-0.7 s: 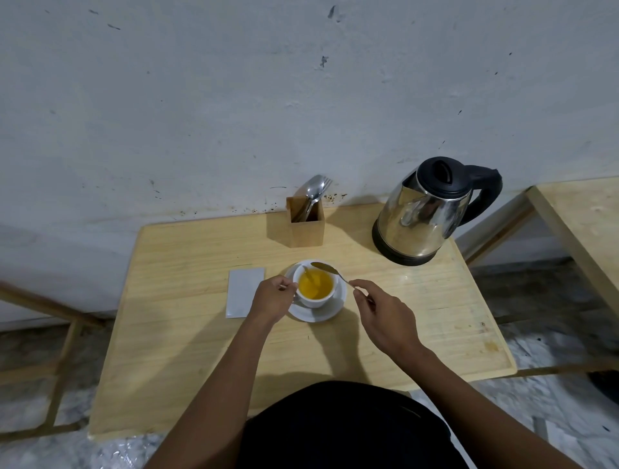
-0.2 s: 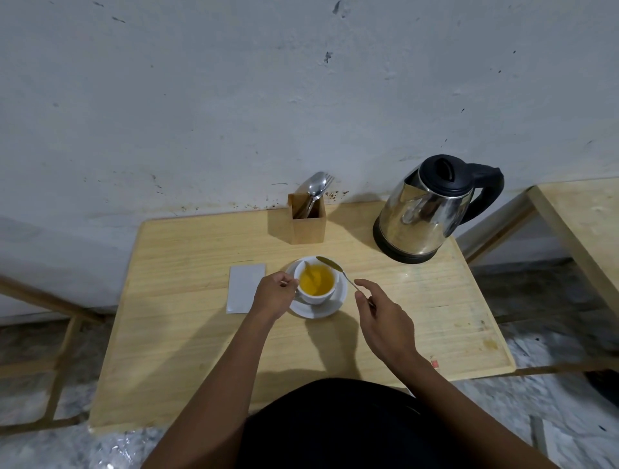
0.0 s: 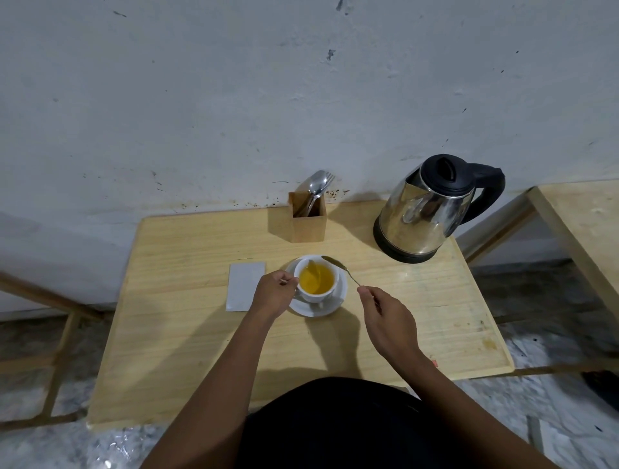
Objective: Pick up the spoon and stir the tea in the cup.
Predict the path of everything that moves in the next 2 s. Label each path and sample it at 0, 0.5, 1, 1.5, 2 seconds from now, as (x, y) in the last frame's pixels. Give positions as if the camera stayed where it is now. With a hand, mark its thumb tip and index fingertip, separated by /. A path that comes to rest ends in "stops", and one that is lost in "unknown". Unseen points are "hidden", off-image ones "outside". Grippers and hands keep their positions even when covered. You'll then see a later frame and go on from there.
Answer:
metal spoon: (355, 280) (373, 283) (361, 283) stops
right hand: (366, 288)/(358, 286) (380, 291)/(371, 295) (367, 288)/(365, 290) (365, 289)/(363, 290) (362, 280)/(360, 280)

